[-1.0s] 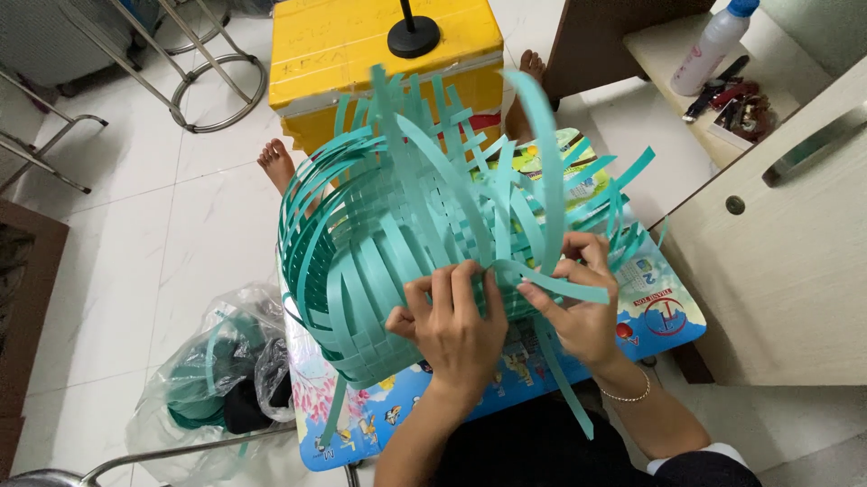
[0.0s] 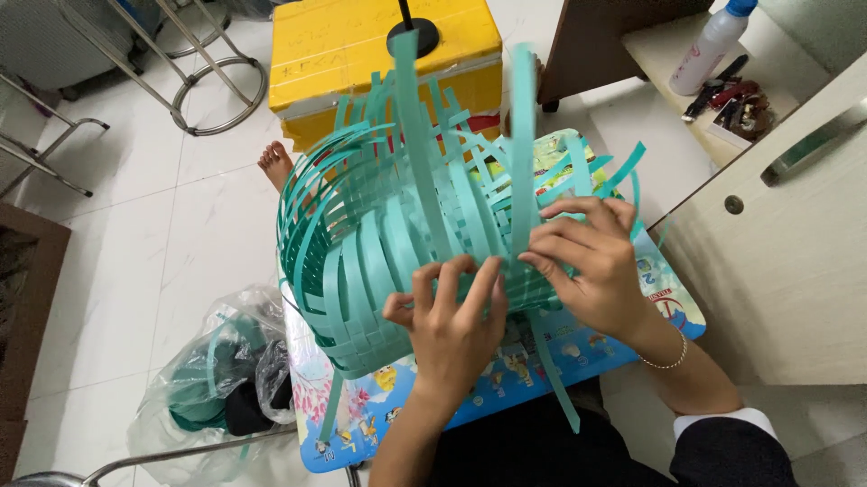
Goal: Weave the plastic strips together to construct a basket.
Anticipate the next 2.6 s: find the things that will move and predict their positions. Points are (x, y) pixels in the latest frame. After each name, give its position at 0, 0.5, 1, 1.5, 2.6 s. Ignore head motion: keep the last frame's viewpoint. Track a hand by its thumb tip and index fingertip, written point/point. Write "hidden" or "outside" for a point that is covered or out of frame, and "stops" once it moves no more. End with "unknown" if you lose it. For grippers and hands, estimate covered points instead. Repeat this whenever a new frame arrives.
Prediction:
left hand: (487, 278)/(497, 262) (513, 272)/(498, 262) (512, 274)/(503, 287) (519, 285)/(510, 302) (497, 263)/(455, 227)
right hand: (517, 250)/(530, 262) (513, 250)/(520, 258) (540, 288)/(538, 282) (532, 282)/(535, 281) (545, 288)/(550, 295)

